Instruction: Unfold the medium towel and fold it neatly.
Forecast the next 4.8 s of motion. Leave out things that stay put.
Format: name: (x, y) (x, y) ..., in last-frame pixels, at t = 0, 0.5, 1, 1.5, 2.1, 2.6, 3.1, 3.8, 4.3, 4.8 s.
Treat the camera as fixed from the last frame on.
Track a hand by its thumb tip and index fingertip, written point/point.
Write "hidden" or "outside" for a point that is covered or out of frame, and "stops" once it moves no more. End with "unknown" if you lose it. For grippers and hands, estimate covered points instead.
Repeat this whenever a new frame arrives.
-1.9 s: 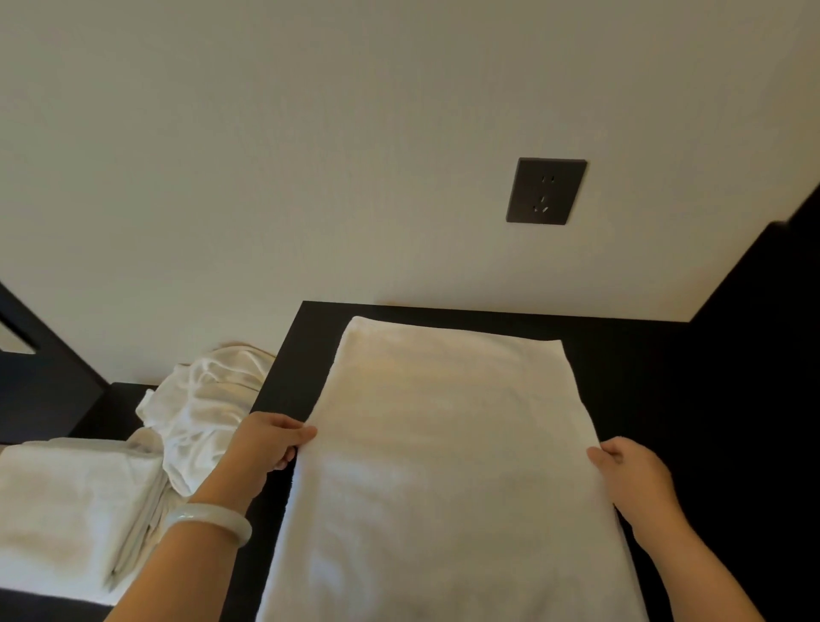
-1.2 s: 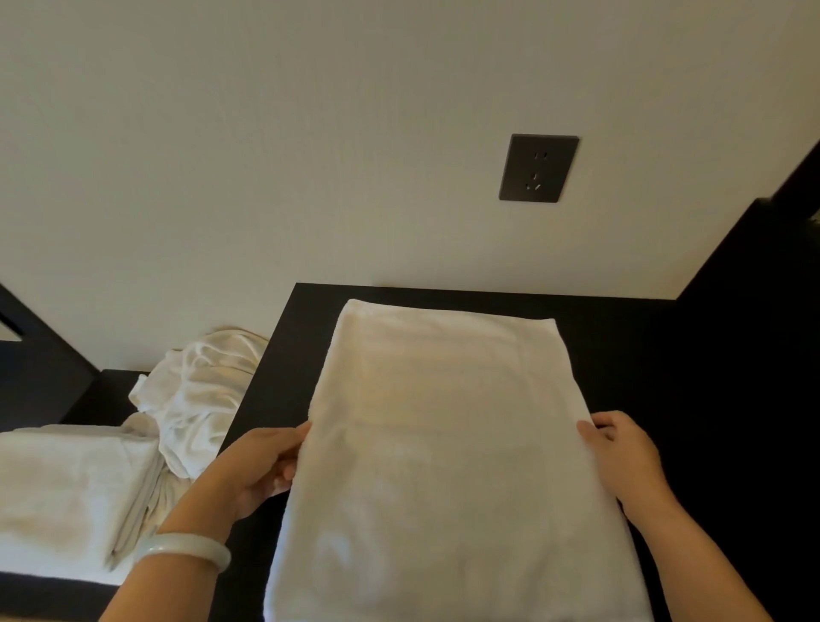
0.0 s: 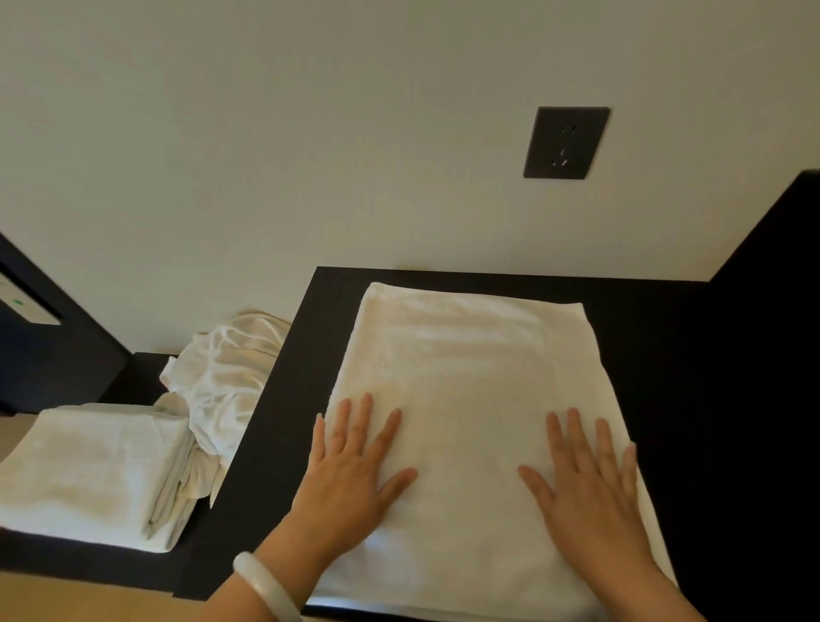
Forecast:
medium white towel: (474, 436) (469, 376) (471, 384) (475, 387) (473, 388) (471, 404) (462, 392) (447, 377) (457, 366) (472, 377)
left hand: (412, 472)/(395, 404) (434, 401)/(428, 353) (425, 515)/(437, 497) (408, 511)/(415, 510) (376, 515)/(391, 501) (391, 469)/(397, 459) (390, 418)/(365, 373) (385, 419)/(357, 376) (383, 422)/(354, 380) (399, 381)/(381, 339)
right hand: (526, 462)/(556, 409) (480, 397)/(489, 354) (578, 532)/(573, 510) (599, 541)/(587, 508) (618, 578)/(592, 524) (547, 479)/(547, 483) (501, 360)/(523, 337) (341, 299)/(359, 270) (347, 352)/(346, 318) (417, 340)/(422, 308)

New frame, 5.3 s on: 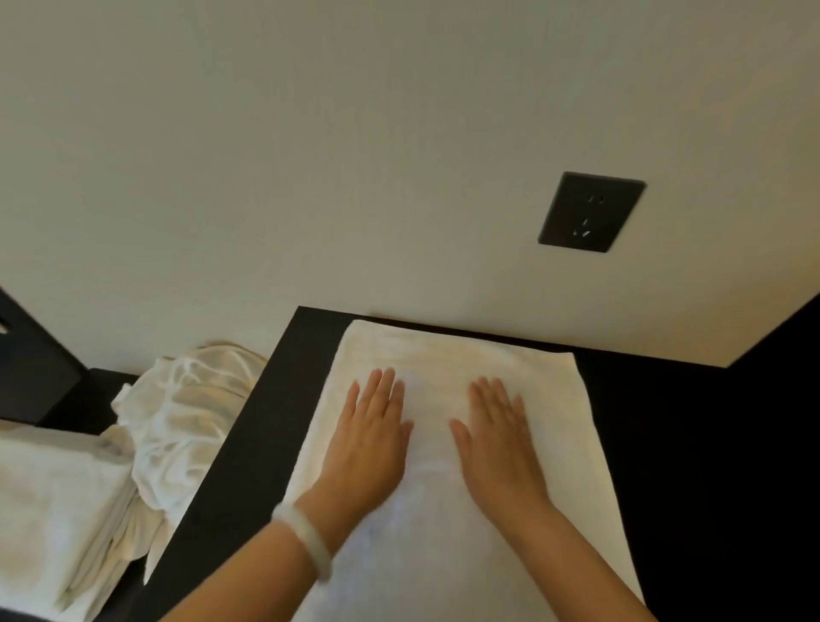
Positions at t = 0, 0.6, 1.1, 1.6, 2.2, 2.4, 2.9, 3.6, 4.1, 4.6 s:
medium white towel: (451, 468) (461, 457) (474, 472) (470, 500) (475, 531) (474, 531) (475, 515) (458, 497) (454, 470) (456, 466)
left hand: (412, 412)/(398, 367) (418, 378)/(408, 338) (406, 413)/(388, 364) (358, 488)/(345, 426) outside/(398, 568) outside/(376, 617) outside/(358, 605) (326, 434)/(324, 439) (336, 377)/(334, 384) (341, 362)/(339, 371)
right hand: (457, 411)/(479, 372) (545, 374)/(569, 347) (584, 428)/(627, 404) (598, 529)/(633, 482) outside/(584, 592) outside outside (584, 469)/(584, 474) (567, 412)/(562, 415) (569, 395)/(571, 405)

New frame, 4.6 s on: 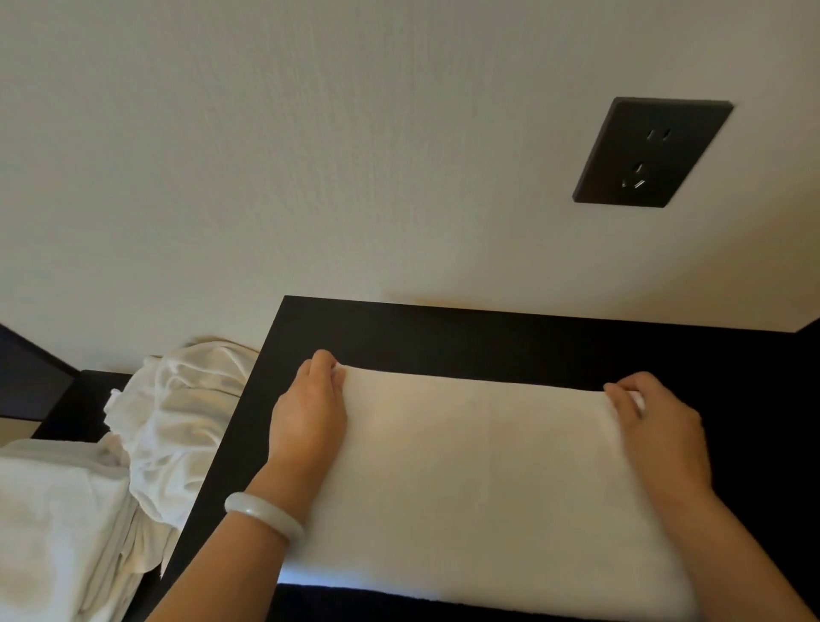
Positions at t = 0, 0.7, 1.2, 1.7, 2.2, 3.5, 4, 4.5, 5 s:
medium white towel: (482, 481) (484, 483) (483, 486) (473, 488) (483, 486) (495, 477) (494, 492) (473, 487) (476, 495)
left hand: (336, 364)/(336, 374) (480, 454)/(477, 394) (457, 448)/(444, 387) (462, 488)/(449, 415) (318, 481)/(299, 420) (334, 468)/(325, 408) (384, 461)/(363, 404) (544, 529)/(552, 459) (546, 533)/(551, 459)
right hand: (612, 386)/(614, 396) (483, 443)/(489, 388) (527, 443)/(551, 392) (643, 499)/(674, 446) (488, 475)/(502, 417) (340, 401)/(341, 357) (638, 459)/(666, 418) outside/(675, 616) (708, 564)/(723, 570)

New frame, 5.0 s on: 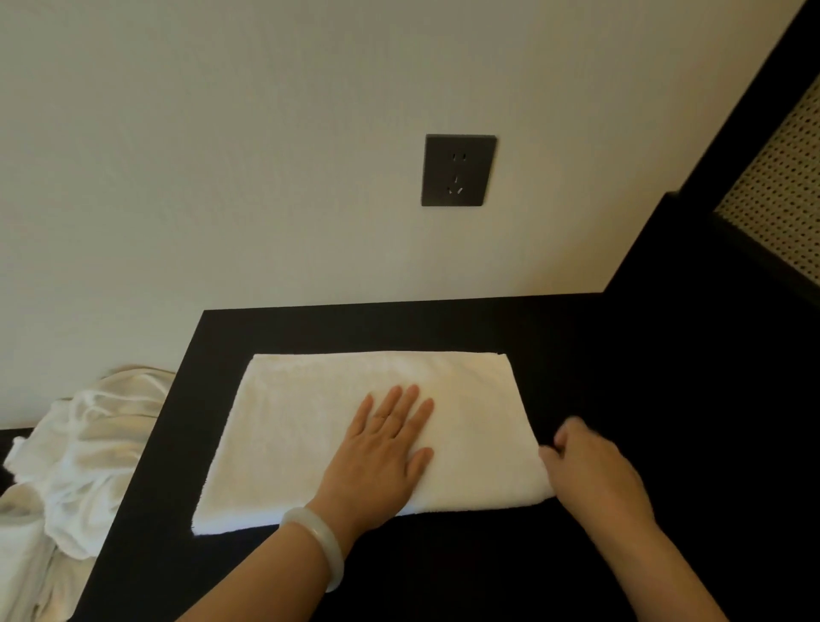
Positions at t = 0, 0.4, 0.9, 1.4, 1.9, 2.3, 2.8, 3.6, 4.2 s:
medium white towel: (378, 433) (367, 431) (388, 430) (386, 428) (307, 483) outside outside outside outside
left hand: (428, 444)/(430, 394) (427, 446)/(428, 395) (275, 404)/(257, 366) (240, 423)/(212, 420) (121, 495)/(127, 497) outside outside outside outside
right hand: (541, 444)/(551, 447) (460, 370)/(478, 339) (477, 366)/(489, 335) (514, 406)/(535, 389) (418, 399)/(426, 393) (183, 463)/(211, 440) outside outside/(11, 552) (11, 590)/(50, 576)

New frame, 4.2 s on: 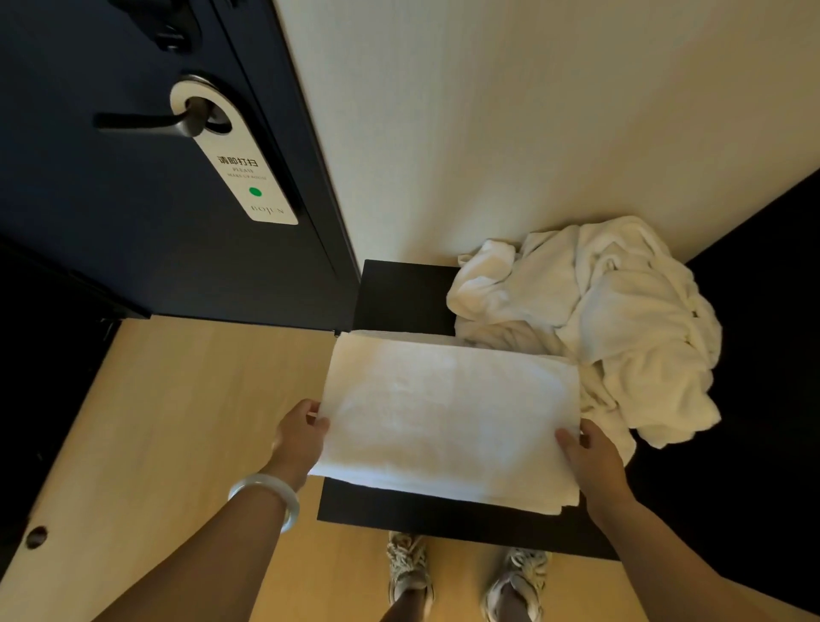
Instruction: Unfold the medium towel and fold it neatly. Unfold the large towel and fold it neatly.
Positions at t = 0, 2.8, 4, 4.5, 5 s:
medium white towel: (448, 421) hidden hidden outside outside
large white towel: (615, 318) hidden outside outside outside

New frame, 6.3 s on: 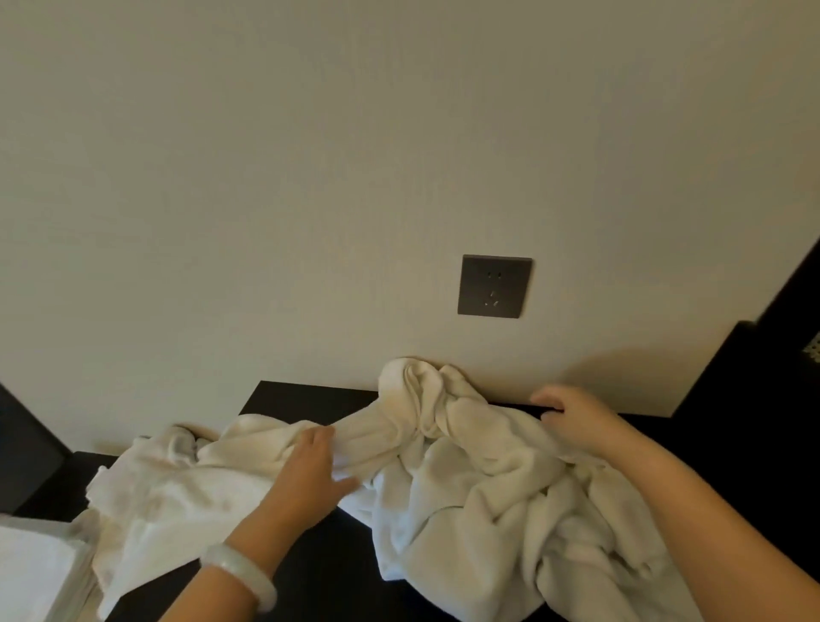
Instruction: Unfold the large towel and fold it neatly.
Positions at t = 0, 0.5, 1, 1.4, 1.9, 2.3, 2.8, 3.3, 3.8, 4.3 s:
large white towel: (461, 494) (451, 487) (437, 501) (438, 502) (438, 504) (433, 502) (430, 510) (421, 519) (360, 563) (366, 541)
left hand: (360, 472)/(332, 421) (289, 445)/(288, 450) (421, 422)/(399, 407) (433, 517)/(412, 507) (442, 498)/(423, 512) (411, 538)/(422, 517) (415, 560)/(441, 530) (449, 577)/(442, 545) outside outside
right hand: (541, 415)/(531, 403) (601, 468)/(611, 477) (511, 434)/(515, 411) (493, 527)/(519, 498) (504, 423)/(506, 442) (446, 524)/(461, 501) (482, 505)/(498, 533) (484, 551)/(485, 549) outside outside

